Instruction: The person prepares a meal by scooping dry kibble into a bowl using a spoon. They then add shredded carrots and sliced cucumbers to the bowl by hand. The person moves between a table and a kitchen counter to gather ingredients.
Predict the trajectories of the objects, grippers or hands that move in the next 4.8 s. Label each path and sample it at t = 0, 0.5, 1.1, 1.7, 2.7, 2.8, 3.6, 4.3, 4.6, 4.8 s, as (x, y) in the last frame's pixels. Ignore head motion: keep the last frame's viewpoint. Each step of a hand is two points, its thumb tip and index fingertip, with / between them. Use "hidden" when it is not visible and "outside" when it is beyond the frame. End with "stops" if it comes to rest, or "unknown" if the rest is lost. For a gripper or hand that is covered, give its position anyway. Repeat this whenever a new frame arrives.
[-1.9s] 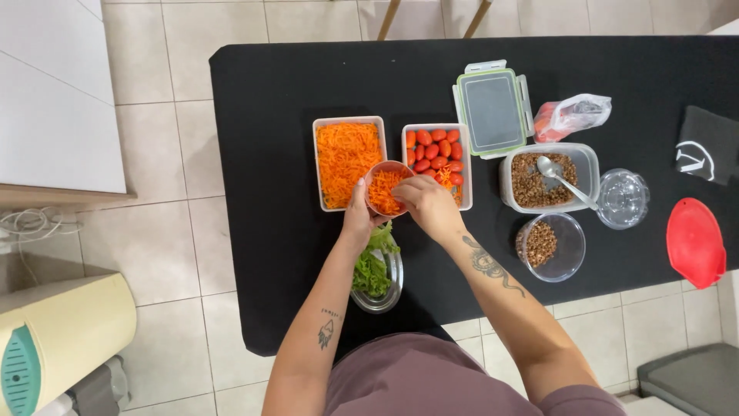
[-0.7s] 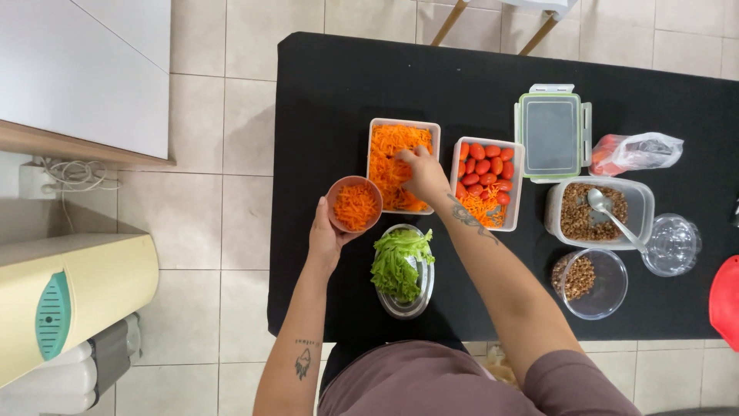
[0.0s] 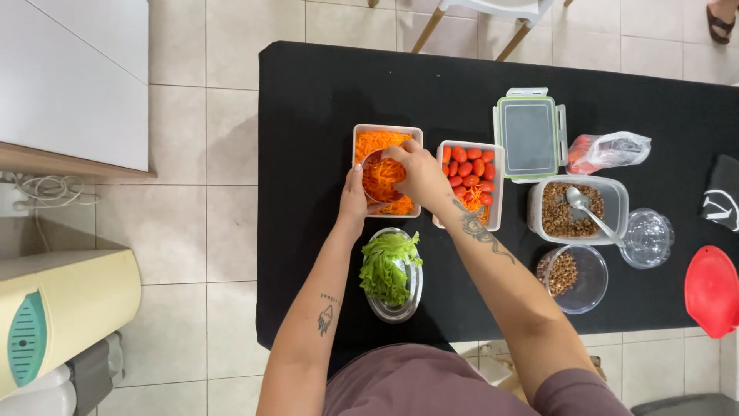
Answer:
small pink bowl: (382, 177) (355, 179) (367, 180) (364, 184) (336, 186) (335, 186) (344, 184) (354, 183) (355, 176) (367, 175)
bowlful of shredded carrot: (381, 179) (354, 182) (362, 183) (363, 186) (335, 187) (334, 187) (345, 184) (354, 184) (353, 177) (365, 176)
left hand: (358, 160)/(360, 161) (326, 167)/(335, 166) (342, 168)/(351, 162) (333, 172)/(344, 168) (303, 178)/(315, 175) (304, 177)/(315, 174) (317, 178)/(331, 176) (325, 170)/(334, 171) (326, 166)/(334, 166) (340, 161)/(345, 161)
right hand: (399, 186)/(386, 156) (406, 176)/(400, 147) (368, 201)/(361, 176) (391, 177)/(392, 161) (393, 189)/(388, 172) (394, 188)/(393, 159) (385, 196)/(385, 163) (388, 203)/(383, 174) (396, 188)/(398, 163) (400, 179)/(404, 150)

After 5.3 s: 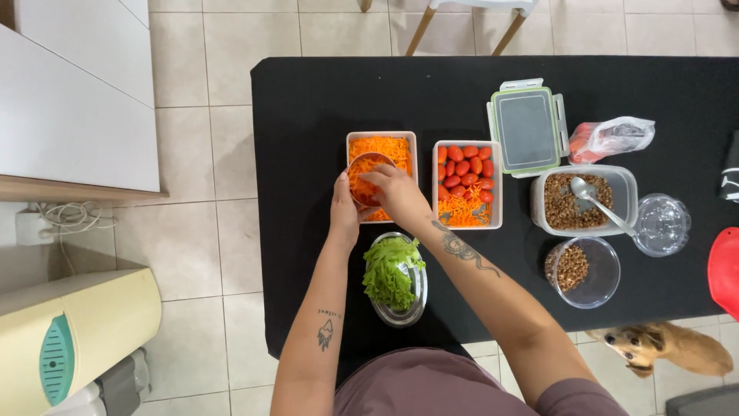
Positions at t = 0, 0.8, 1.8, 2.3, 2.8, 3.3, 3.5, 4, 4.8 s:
small pink bowl: (371, 179) (334, 195) (370, 184) (360, 192) (357, 201) (360, 210) (360, 218) (326, 229) (378, 239)
bowlful of shredded carrot: (365, 181) (334, 195) (360, 183) (359, 191) (357, 200) (361, 210) (360, 217) (326, 229) (380, 240)
left hand: (343, 169)/(348, 167) (303, 188)/(311, 184) (342, 172)/(349, 166) (330, 180)/(337, 177) (327, 194)/(334, 194) (331, 203)/(339, 202) (330, 209)/(339, 206) (291, 232)/(312, 220) (348, 231)/(363, 218)
right hand: (377, 192)/(364, 173) (367, 210)/(366, 185) (369, 195)/(360, 165) (398, 182)/(394, 158) (400, 192)/(387, 173) (404, 196)/(393, 183) (398, 196)/(395, 189) (386, 193)/(403, 156) (418, 236)/(406, 222)

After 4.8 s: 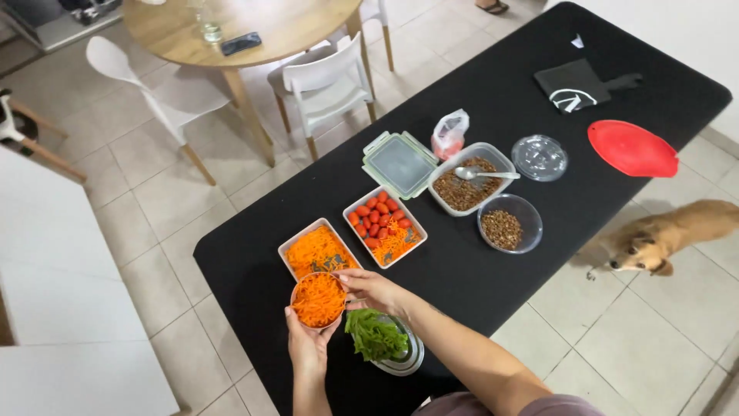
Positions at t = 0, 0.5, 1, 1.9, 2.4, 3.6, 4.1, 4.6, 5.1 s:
small pink bowl: (319, 300) (446, 292) (558, 248) (541, 199) (503, 234) (458, 271) stops
bowlful of shredded carrot: (319, 299) (447, 290) (560, 245) (517, 219) stops
left hand: (287, 307)/(304, 294) (418, 276)/(430, 285) (511, 245)/(517, 250) (477, 250)/(487, 256) (496, 229)/(475, 233) (444, 270)/(433, 267) stops
right hand: (342, 278)/(334, 275) (471, 287)/(459, 276) (587, 245)/(568, 239) (549, 221)/(547, 203) (532, 228)/(520, 227) (529, 231)/(516, 226) (515, 226)/(505, 212) (509, 245)/(497, 238) (498, 229)/(490, 224)

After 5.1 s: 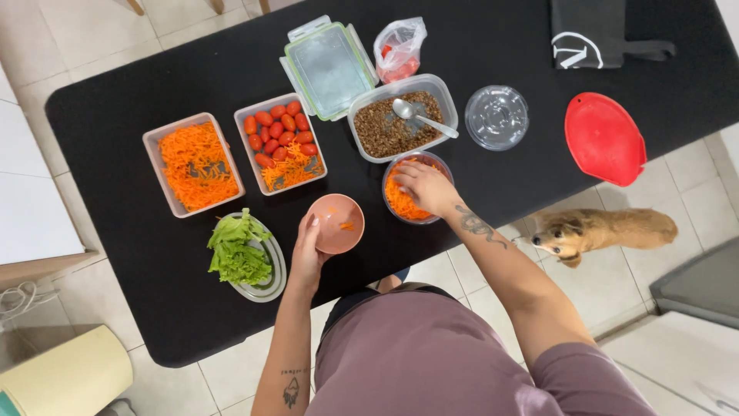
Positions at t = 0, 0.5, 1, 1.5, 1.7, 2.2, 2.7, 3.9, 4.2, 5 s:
small pink bowl: (335, 224) (337, 221) (328, 220) (332, 215) (335, 215) (339, 215) (343, 211) (420, 173) (430, 169) (366, 182)
left hand: (315, 221)/(314, 212) (315, 218)/(313, 208) (309, 214)/(307, 209) (313, 206)/(316, 201) (316, 207)/(318, 201) (320, 208)/(322, 201) (315, 207)/(333, 202) (409, 169)/(402, 147) (421, 173)/(414, 145) (352, 187)/(341, 165)
right hand: (402, 189)/(398, 181) (430, 185)/(420, 177) (427, 192)/(426, 179) (428, 193)/(426, 183) (430, 194)/(426, 184) (440, 210)/(428, 207) (418, 208)/(424, 208) (399, 214)/(415, 172) (399, 214)/(411, 183) (415, 201)/(410, 184)

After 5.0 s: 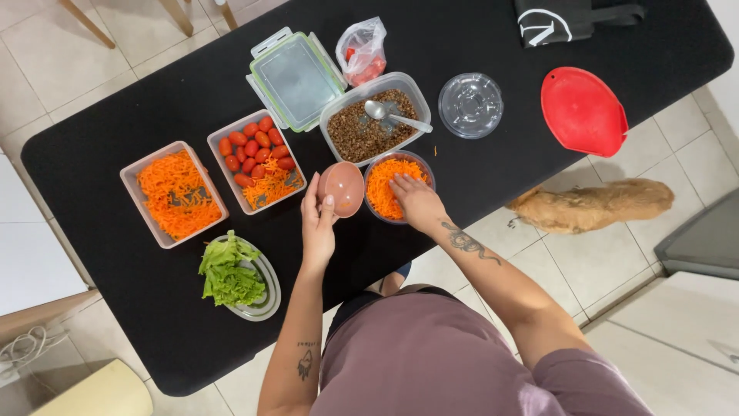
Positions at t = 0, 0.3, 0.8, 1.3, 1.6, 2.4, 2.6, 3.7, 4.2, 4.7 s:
small pink bowl: (341, 190) (336, 189) (339, 194) (342, 198) (351, 200) (356, 214) (336, 237) (303, 252) (228, 303) (126, 339)
left hand: (327, 196)/(314, 175) (323, 199)/(310, 178) (324, 200)/(313, 179) (327, 202)/(317, 182) (335, 205)/(325, 185) (341, 224)/(324, 203) (314, 245)/(308, 230) (273, 259)/(279, 246) (196, 326)/(205, 307) (90, 364)/(109, 343)
right hand: (397, 198)/(391, 182) (402, 187)/(393, 169) (380, 209)/(374, 199) (408, 210)/(405, 211) (420, 214)/(399, 207) (421, 193)/(411, 184) (418, 195)/(411, 185) (405, 206)/(393, 185) (309, 208)/(301, 191) (167, 236)/(141, 207)

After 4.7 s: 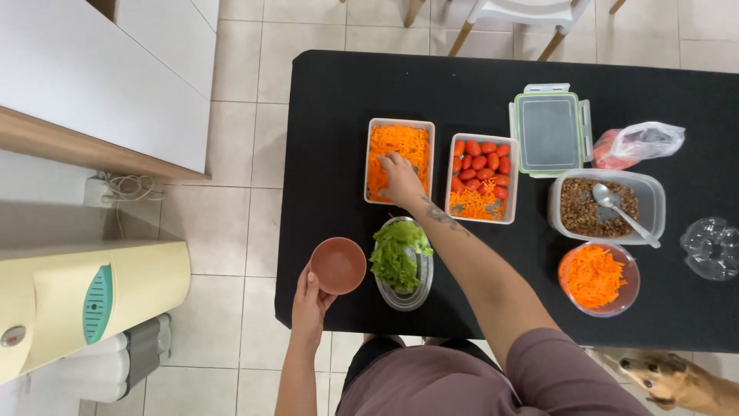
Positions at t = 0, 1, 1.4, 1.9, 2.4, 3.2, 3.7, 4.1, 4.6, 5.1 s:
small pink bowl: (338, 266) (325, 244) (355, 218) (479, 233) (502, 281) (516, 308) (525, 310) (525, 313) (529, 305) (532, 307)
handful of shredded carrot: hidden (393, 158) (401, 158) (606, 252) hidden hidden hidden hidden hidden hidden
left hand: (312, 271)/(315, 258) (299, 245)/(306, 234) (332, 215)/(335, 207) (459, 224)/(455, 214) (484, 276)/(479, 259) (497, 308)/(492, 288) (506, 307)/(498, 287) (508, 307)/(499, 288) (512, 302)/(503, 284) (514, 301)/(507, 283)
right hand: (382, 193)/(381, 158) (385, 162)/(395, 152) (392, 166)/(403, 153) (593, 252)/(611, 242) (617, 295)/(622, 273) (606, 277)/(602, 267) (591, 273)/(587, 270) (607, 275)/(600, 260) (616, 310)/(602, 298) (609, 286)/(599, 265)

